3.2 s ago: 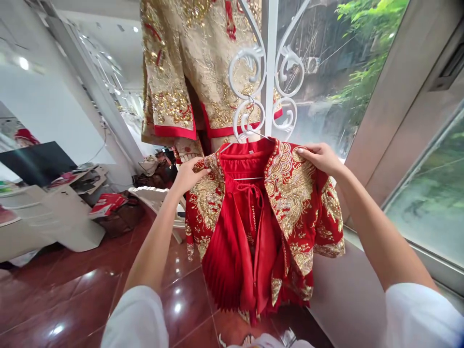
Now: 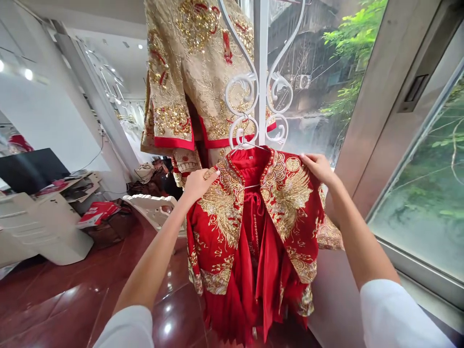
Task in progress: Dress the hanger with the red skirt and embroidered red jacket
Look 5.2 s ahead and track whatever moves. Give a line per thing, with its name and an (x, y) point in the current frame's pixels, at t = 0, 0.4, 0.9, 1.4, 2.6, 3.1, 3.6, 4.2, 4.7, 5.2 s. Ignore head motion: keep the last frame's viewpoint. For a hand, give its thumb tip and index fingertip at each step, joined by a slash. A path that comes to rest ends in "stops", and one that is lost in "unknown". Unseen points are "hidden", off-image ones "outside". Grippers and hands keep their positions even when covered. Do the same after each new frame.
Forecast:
red jacket with gold embroidery: (255, 215) (252, 217) (255, 217) (260, 218) (249, 220) (253, 216) (254, 214) (253, 213) (253, 205) (255, 195)
left hand: (220, 172)/(212, 181) (238, 195)/(217, 180) (242, 242)/(240, 254) (258, 232)/(261, 231) (168, 181)/(163, 188) (197, 194)/(193, 180) (239, 254)/(233, 247) (269, 276)/(271, 279) (256, 270)/(253, 262) (241, 287)/(241, 290)

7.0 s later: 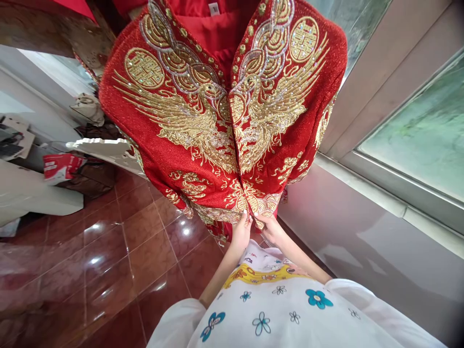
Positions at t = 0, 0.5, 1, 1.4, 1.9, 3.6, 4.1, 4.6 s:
red jacket with gold embroidery: (232, 126) (233, 128) (233, 127) (233, 125) (232, 125) (228, 150) (236, 152) (236, 152)
right hand: (255, 215)/(255, 208) (253, 215)/(254, 208) (249, 211)/(252, 204) (250, 212)/(254, 207) (249, 212)/(252, 209) (222, 117)/(226, 116) unknown

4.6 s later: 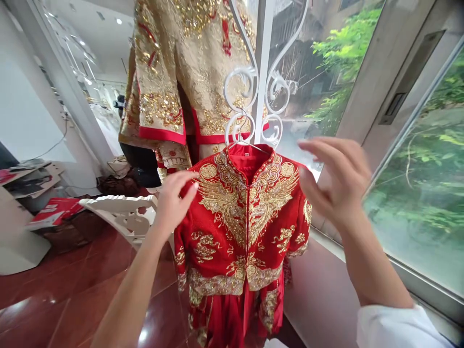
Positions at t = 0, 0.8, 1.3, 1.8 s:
red jacket with gold embroidery: (246, 220) (244, 224) (240, 222) (236, 235)
left hand: (199, 188)/(200, 179) (206, 174)/(202, 158) (234, 183)/(237, 182) (182, 174)/(181, 162)
right hand: (293, 166)/(289, 143) (260, 180)/(263, 187) (244, 220)/(251, 232) (302, 270)/(306, 273)

